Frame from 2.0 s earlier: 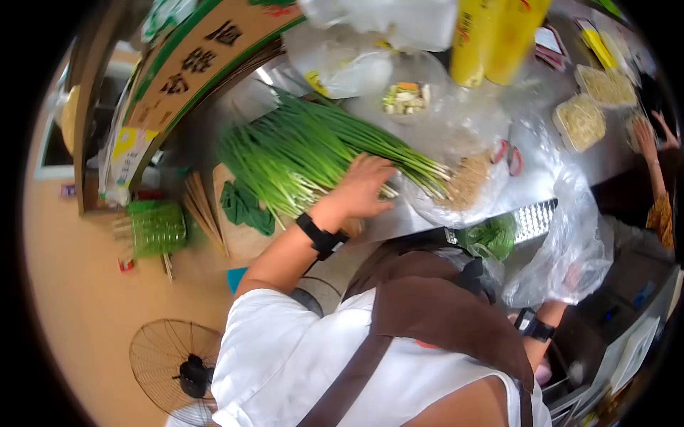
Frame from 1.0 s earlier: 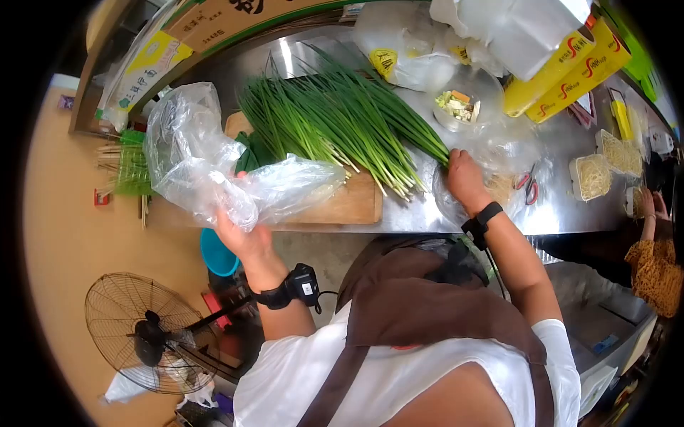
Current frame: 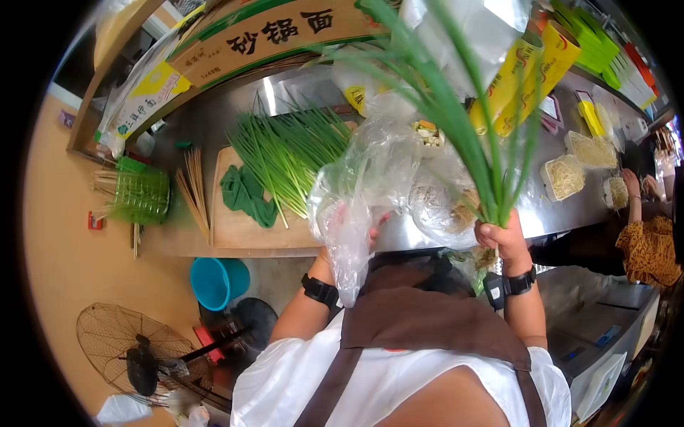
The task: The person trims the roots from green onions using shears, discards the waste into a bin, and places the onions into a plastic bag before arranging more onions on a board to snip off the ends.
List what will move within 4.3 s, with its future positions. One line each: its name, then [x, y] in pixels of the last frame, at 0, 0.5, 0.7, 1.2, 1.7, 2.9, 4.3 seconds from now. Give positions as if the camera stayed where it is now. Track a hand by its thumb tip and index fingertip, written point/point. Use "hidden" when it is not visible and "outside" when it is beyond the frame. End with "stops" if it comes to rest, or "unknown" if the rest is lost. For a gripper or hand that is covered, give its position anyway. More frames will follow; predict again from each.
clear plastic bag: [358, 192] [452, 209] [459, 218] [535, 190] [507, 230] [489, 202] [527, 233]
bunch of large green onions with roots: [470, 133] [519, 146] [533, 156] [615, 221] [546, 178] [467, 166] [499, 229]
left hand: [339, 202]/[380, 209] [451, 207]/[459, 221] [449, 199]/[448, 200] [500, 203]/[522, 180] [527, 193]/[515, 150] [491, 118]/[495, 115] [468, 113]/[471, 134]
right hand: [482, 227]/[479, 210] [493, 205]/[499, 196] [503, 210]/[507, 204] [560, 241]/[566, 234] [521, 237]/[530, 229] [479, 257]/[478, 244] [561, 303]/[554, 294]

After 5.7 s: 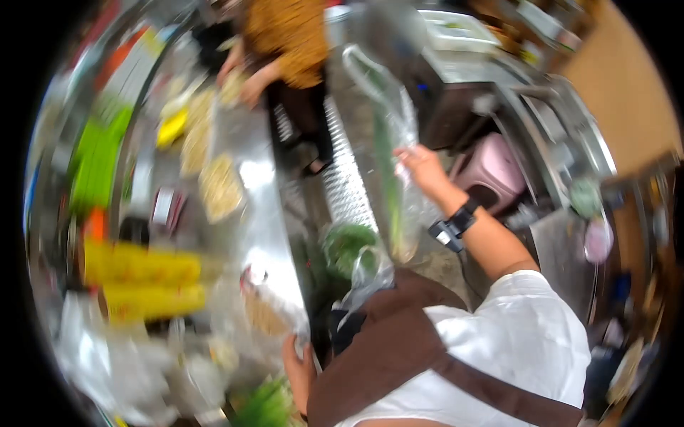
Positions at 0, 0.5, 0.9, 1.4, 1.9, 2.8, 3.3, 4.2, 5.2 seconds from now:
clear plastic bag: [390, 149] [563, 182] [586, 270] hidden hidden hidden hidden hidden hidden
bunch of large green onions with roots: [387, 160] [543, 174] [585, 270] hidden hidden hidden hidden hidden hidden
bunch of long trimmed green onions: [269, 399] [269, 399] [269, 399] [269, 399] [269, 399] [248, 404] [249, 399] [252, 413] [250, 409]
left hand: [307, 347]/[294, 336] [316, 288]/[310, 274] [324, 284]/[318, 270] [312, 338]/[305, 332] [309, 422]/[299, 421] [263, 397]/[253, 388] [256, 390]/[249, 386] [270, 409]/[255, 398] [252, 384]/[251, 381]
right hand: [400, 156]/[393, 152] [574, 196]/[573, 189] [576, 272]/[574, 287] [440, 165]/[444, 149] [336, 205]/[336, 205] [337, 305]/[332, 300] [263, 356]/[256, 350] [264, 367]/[260, 364] [261, 366]/[263, 363]

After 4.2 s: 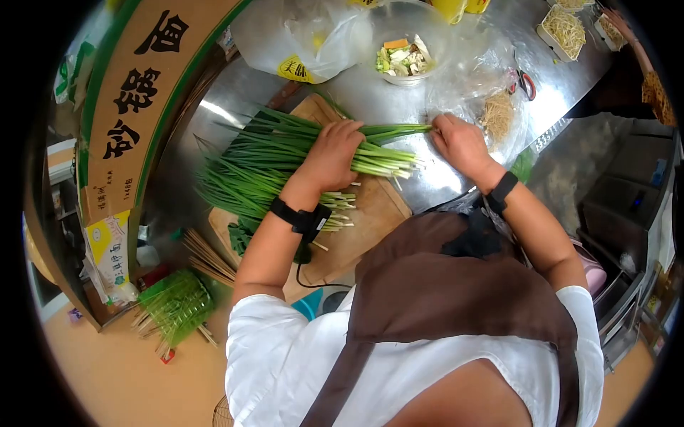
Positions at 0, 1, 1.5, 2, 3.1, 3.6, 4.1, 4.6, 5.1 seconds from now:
left hand: [353, 166]/[363, 139] [400, 128]/[402, 124] [388, 121]/[384, 117] [364, 134]/[373, 125] [336, 134]/[338, 125] [345, 135]/[349, 128] [359, 142]/[364, 132] [337, 129]/[338, 120] [347, 154]/[349, 144]
right hand: [434, 134]/[436, 128] [434, 130]/[439, 131] [468, 121]/[468, 123] [513, 110]/[525, 95] [481, 121]/[481, 114] [388, 143]/[394, 142] [375, 144]/[379, 140] [477, 115]/[482, 111] [386, 158]/[388, 154]

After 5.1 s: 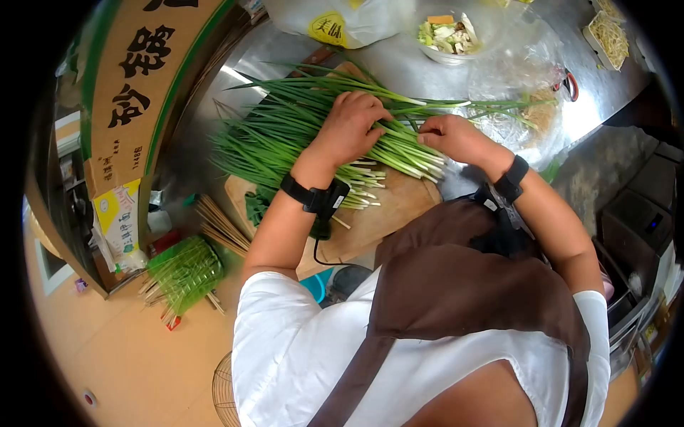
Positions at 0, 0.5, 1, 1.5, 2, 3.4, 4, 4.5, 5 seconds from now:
left hand: [382, 130]/[386, 119] [392, 117]/[395, 102] [379, 125]/[385, 111] [377, 138]/[378, 132] [385, 153]/[381, 145] [387, 150]/[394, 132] [386, 156]/[387, 145] [376, 141]/[379, 130] [371, 144]/[378, 128]
right hand: [423, 138]/[425, 135] [431, 123]/[432, 120] [445, 126]/[448, 121] [445, 119]/[441, 109] [436, 151]/[436, 143] [436, 137]/[436, 146] [425, 153]/[429, 148] [433, 155]/[440, 155] [426, 171]/[428, 165]

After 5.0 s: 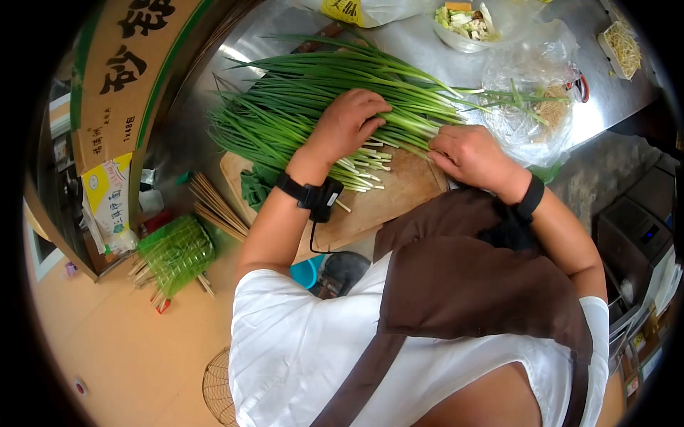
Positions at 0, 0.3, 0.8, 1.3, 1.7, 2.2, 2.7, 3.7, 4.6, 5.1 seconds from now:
bunch of long trimmed green onions: [358, 91] [356, 88] [358, 94] [343, 89] [341, 91] [353, 86] [354, 96] [372, 90] stops
clear plastic bag with root scraps: [528, 107] [528, 107] [528, 107] [528, 107] [528, 107] [528, 107] [528, 107] [528, 107] [563, 117] [550, 103]
left hand: [381, 123]/[389, 107] [385, 110]/[386, 101] [342, 98]/[352, 85] [282, 121]/[269, 116] [358, 139]/[361, 127] [394, 135]/[397, 129] [379, 115]/[379, 112] [415, 155]/[420, 134] [551, 179]/[554, 178] [523, 202]/[529, 196]
right hand: [437, 155]/[439, 150] [421, 149]/[423, 138] [426, 133]/[424, 132] [429, 133]/[423, 126] [430, 134]/[426, 132] [415, 135]/[419, 138] [480, 111]/[476, 111] [564, 118]/[570, 108] [557, 114]/[551, 103] [544, 79]/[543, 76]

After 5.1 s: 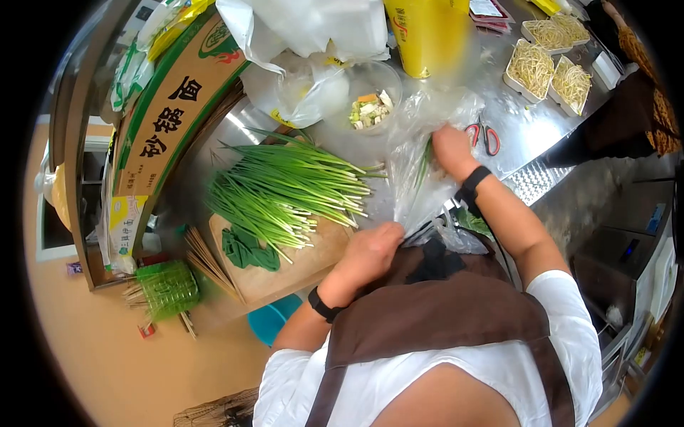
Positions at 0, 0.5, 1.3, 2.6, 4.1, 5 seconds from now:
bunch of long trimmed green onions: [301, 176] [301, 176] [301, 176] [288, 183] [288, 171] [261, 217]
bunch of short trimmed green onions: [262, 211] [262, 211] [262, 211] [263, 219] [270, 204] [275, 247]
clear plastic bag with root scraps: [425, 160] [432, 149] [396, 126] [426, 149] stops
wooden cutting board: [280, 230] [280, 230] [280, 230] [275, 243] [267, 239] [257, 232]
left hand: [393, 243]/[397, 237] [384, 223]/[381, 209] [408, 165]/[379, 120] [270, 254]/[250, 249] [258, 231]/[257, 200] [288, 260]/[277, 233]
right hand: [440, 140]/[441, 138] [474, 119]/[477, 100] [401, 150]/[407, 142] [322, 209]/[312, 167] [316, 218]/[305, 181] [285, 220]/[266, 203]

